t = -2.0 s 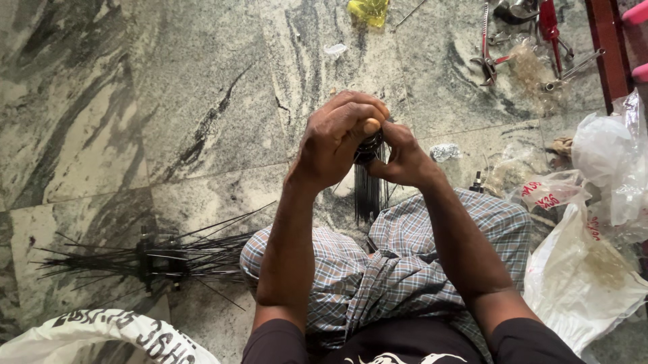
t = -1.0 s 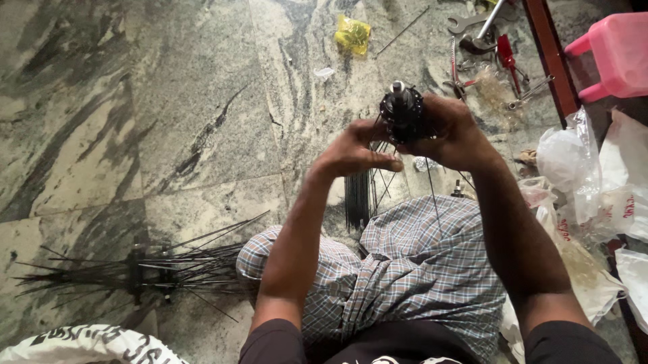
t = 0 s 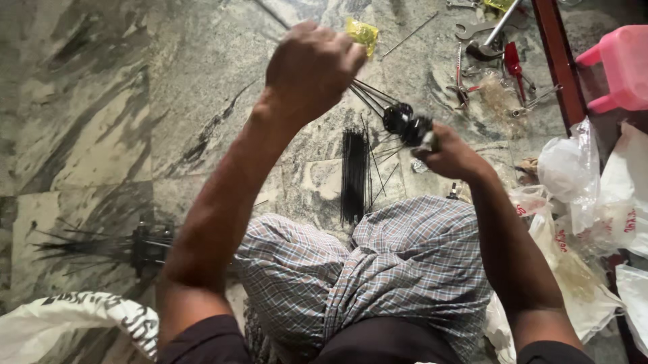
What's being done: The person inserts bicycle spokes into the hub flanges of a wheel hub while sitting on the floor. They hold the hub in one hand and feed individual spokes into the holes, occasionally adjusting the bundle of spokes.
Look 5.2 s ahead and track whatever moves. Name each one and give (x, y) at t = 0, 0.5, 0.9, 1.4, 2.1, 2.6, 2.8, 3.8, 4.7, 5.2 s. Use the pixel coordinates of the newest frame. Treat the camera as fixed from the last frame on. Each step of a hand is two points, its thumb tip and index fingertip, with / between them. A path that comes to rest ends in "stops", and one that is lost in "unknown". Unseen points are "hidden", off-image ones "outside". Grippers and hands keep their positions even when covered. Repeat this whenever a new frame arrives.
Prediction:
black wheel hub with spokes: (407, 124) (368, 154) (319, 146) (315, 115) (311, 119) (303, 127) (303, 129) (323, 136) (339, 149) (337, 150)
handful of black spokes: hidden hidden hidden hidden (355, 177) (372, 170) (393, 163) (416, 140) (432, 170) (429, 163)
left hand: (346, 52)/(342, 59) (390, 67)/(380, 60) (323, 142)/(321, 111) (276, 80)/(291, 86) (235, 95)/(269, 101) (216, 96)/(256, 107) (220, 93)/(257, 107) (258, 89)/(291, 111) (276, 95)/(309, 119) (274, 100)/(307, 123)
right hand: (414, 150)/(400, 128) (356, 113)/(354, 110) (307, 82)/(302, 90) (298, 89)/(301, 61) (342, 165)/(361, 154) (371, 157)/(372, 160) (393, 144)/(390, 145) (403, 140)/(406, 138) (404, 165)/(399, 147) (401, 153)/(396, 141)

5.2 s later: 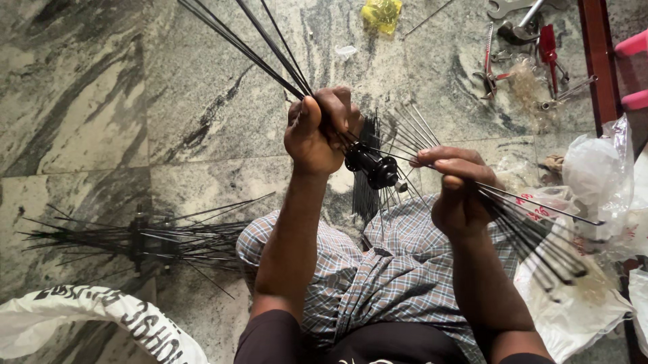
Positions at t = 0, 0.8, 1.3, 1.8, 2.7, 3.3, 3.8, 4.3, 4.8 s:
black wheel hub with spokes: (372, 165) (363, 148) (360, 143) (366, 138) (368, 141) stops
handful of black spokes: (484, 194) (499, 168) (467, 151) (520, 171) (490, 163) (507, 165) (512, 161) (455, 148) (496, 149)
left hand: (303, 102)/(338, 130) (290, 62)/(321, 89) (281, 63)/(313, 85) (277, 69)/(312, 88) (284, 66)/(315, 87) (282, 68)/(316, 89) stops
right hand: (452, 179)/(443, 161) (448, 156)/(436, 144) (441, 122)/(425, 123) (479, 161)/(464, 149) (448, 153)/(435, 148) (465, 154)/(451, 146) (464, 148)/(451, 139) (415, 147)/(413, 140) (455, 142)/(440, 133)

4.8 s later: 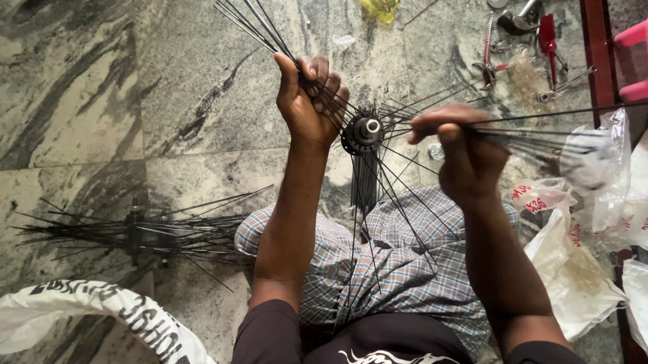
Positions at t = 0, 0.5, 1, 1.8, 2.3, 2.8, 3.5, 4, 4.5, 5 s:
black wheel hub with spokes: (362, 133) (365, 133) (367, 128) (370, 107) (370, 106) (371, 107) (370, 104) stops
handful of black spokes: (491, 136) (466, 136) (450, 131) (514, 162) (509, 140) (500, 135) (499, 134) (475, 124) (440, 102) (456, 98)
left hand: (274, 58)/(309, 82) (272, 60)/(308, 82) (270, 62)/(307, 81) (262, 74)/(294, 93) (265, 79)/(297, 96) (269, 82)/(301, 97) (269, 82)/(301, 97) (270, 81)/(300, 96) (268, 77)/(299, 93) (266, 73)/(297, 90)
right hand: (451, 129)/(435, 120) (425, 127)/(412, 120) (413, 116)/(414, 111) (477, 157)/(464, 140) (479, 140)/(461, 130) (471, 130)/(454, 124) (469, 127)/(457, 119) (440, 115)/(434, 114) (427, 107)/(424, 99) (443, 95)/(433, 101)

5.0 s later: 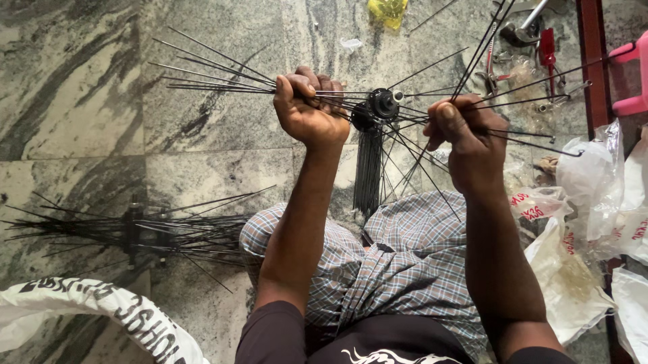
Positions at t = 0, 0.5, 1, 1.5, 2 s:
handful of black spokes: (461, 111) (459, 108) (457, 108) (455, 108) (426, 145)
right hand: (449, 107)/(438, 113) (447, 104)/(437, 107) (446, 106)/(435, 110) (441, 108)/(433, 110) (428, 148)/(422, 147)

